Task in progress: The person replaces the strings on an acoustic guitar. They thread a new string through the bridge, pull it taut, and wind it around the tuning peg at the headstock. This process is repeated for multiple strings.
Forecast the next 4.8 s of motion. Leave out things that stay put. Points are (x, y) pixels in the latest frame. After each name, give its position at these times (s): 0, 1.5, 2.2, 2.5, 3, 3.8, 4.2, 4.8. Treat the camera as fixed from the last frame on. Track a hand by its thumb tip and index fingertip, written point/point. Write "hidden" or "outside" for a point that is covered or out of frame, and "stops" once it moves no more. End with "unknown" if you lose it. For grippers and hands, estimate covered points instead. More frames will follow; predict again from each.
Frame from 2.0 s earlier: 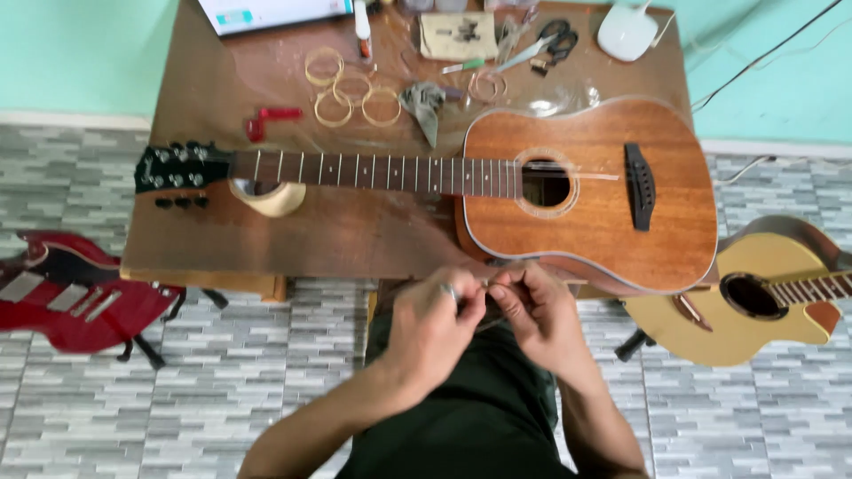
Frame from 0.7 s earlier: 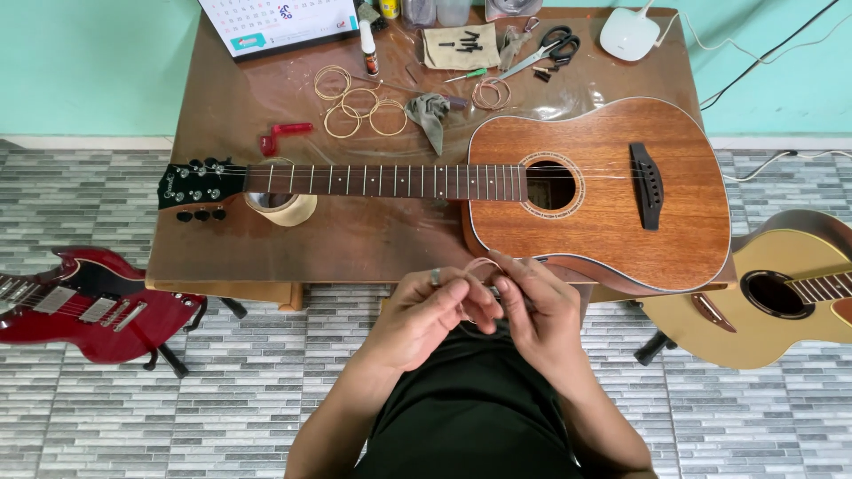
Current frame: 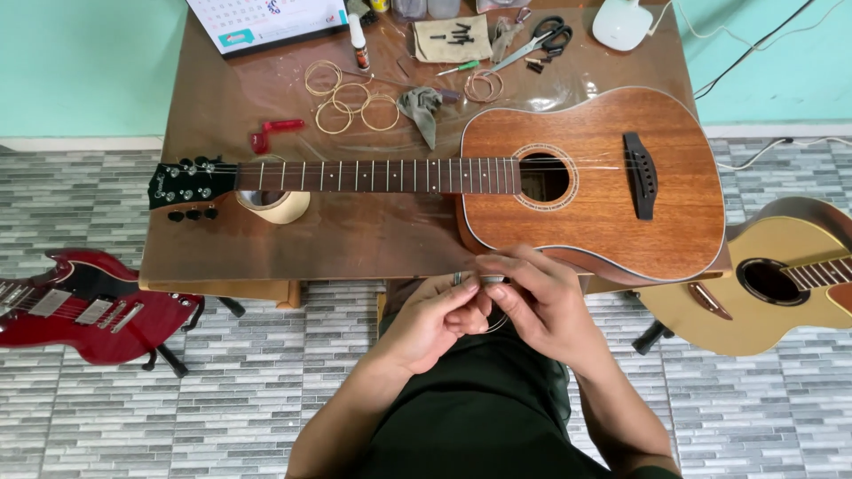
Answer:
coiled bronze guitar string: (485, 306) (468, 279) (438, 259) (439, 250) (478, 283) (482, 283) (474, 282) (480, 278)
left hand: (474, 279)/(488, 304) (449, 256)/(455, 279) (406, 244)/(413, 264) (406, 240)/(417, 260) (459, 279)/(472, 308) (478, 288)/(491, 271) (462, 270)/(465, 259) (464, 256)/(469, 247)
right hand: (490, 280)/(475, 267) (483, 262)/(469, 259) (511, 270)/(499, 260) (500, 285)/(494, 270) (491, 275)/(472, 267) (497, 271)/(489, 269) (531, 262)/(517, 253) (503, 263)/(492, 254)

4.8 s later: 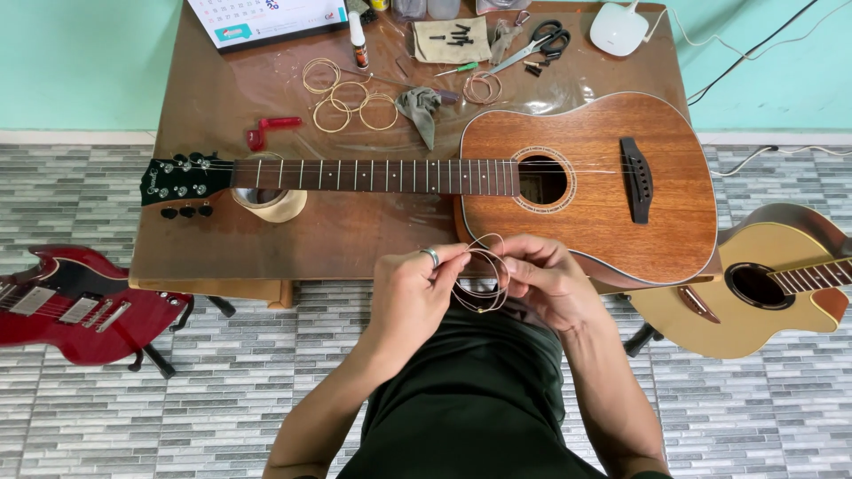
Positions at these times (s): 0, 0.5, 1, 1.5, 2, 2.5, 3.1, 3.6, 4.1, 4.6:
coiled bronze guitar string: (479, 278) (484, 268) (482, 266) (460, 241) (494, 268) (491, 273) (490, 280) (460, 258) (467, 267) (478, 276)
left hand: (465, 256)/(469, 247) (473, 242)/(475, 232) (469, 230)/(471, 219) (444, 215)/(444, 206) (492, 268)/(484, 240) (473, 252)/(492, 268) (476, 267)/(494, 280) (440, 250)/(463, 257) (443, 258)/(467, 264) (460, 262)/(482, 264)
right hand: (503, 264)/(491, 255) (511, 251)/(506, 237) (501, 277)/(483, 283) (515, 297)/(520, 259) (529, 252)/(531, 247) (513, 264)/(511, 253) (502, 285)/(497, 280) (533, 276)/(551, 252) (488, 276)/(490, 268) (488, 293)/(496, 275)

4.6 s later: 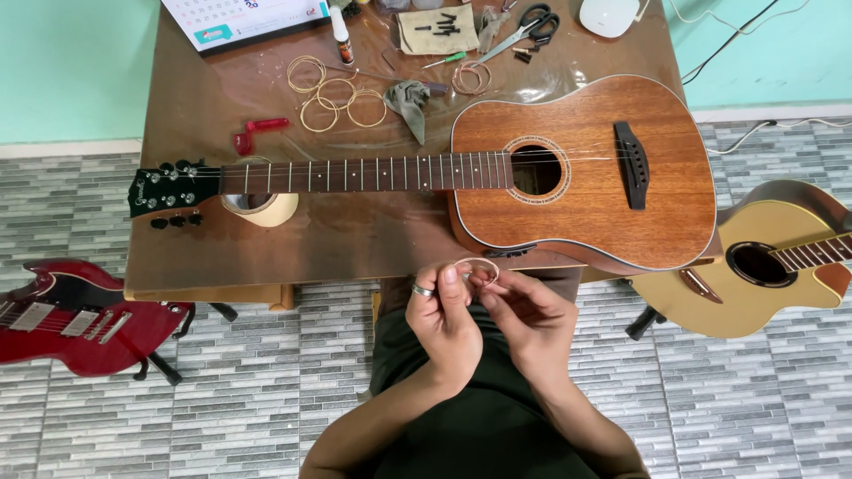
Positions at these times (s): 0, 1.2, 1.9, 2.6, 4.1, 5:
coiled bronze guitar string: (473, 277) (475, 263) (480, 270) (508, 284) (495, 286) (488, 288)
left hand: (452, 264)/(475, 265) (450, 248)/(471, 253) (465, 254)/(484, 257) (478, 266)/(491, 254) (450, 270)/(461, 252) (481, 282)/(481, 282)
right hand: (483, 293)/(491, 274) (470, 278)/(480, 273) (474, 301)/(473, 281) (530, 259)/(526, 266) (510, 263)/(511, 267) (498, 271)/(496, 282)

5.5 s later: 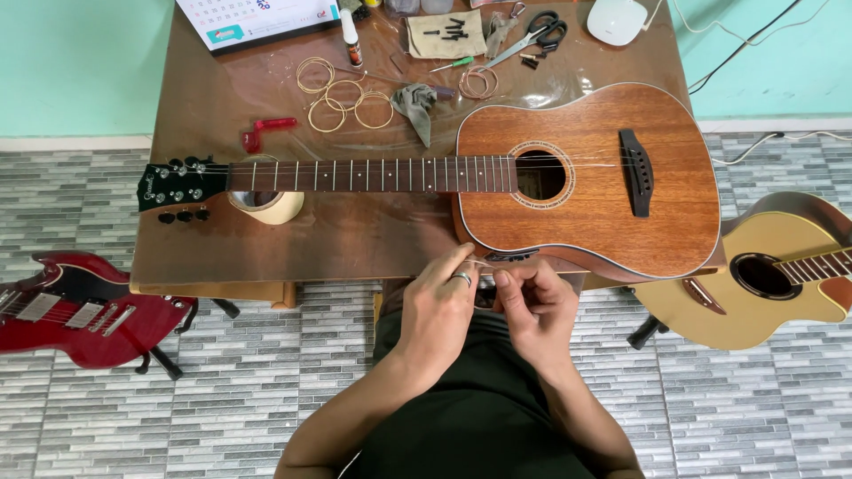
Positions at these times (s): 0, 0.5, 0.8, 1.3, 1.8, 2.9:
coiled bronze guitar string: (490, 277) (490, 280) (496, 296) (493, 277) (504, 283) (495, 239)
left hand: (473, 260)/(472, 260) (488, 282)/(480, 290) (491, 286)/(496, 254) (488, 275)/(479, 273) (469, 262)/(471, 254) (484, 236)/(485, 224)
right hand: (497, 271)/(495, 285) (502, 263)/(500, 263) (511, 268)/(506, 281) (512, 260)/(512, 259) (528, 261)/(521, 270) (512, 223)/(507, 219)

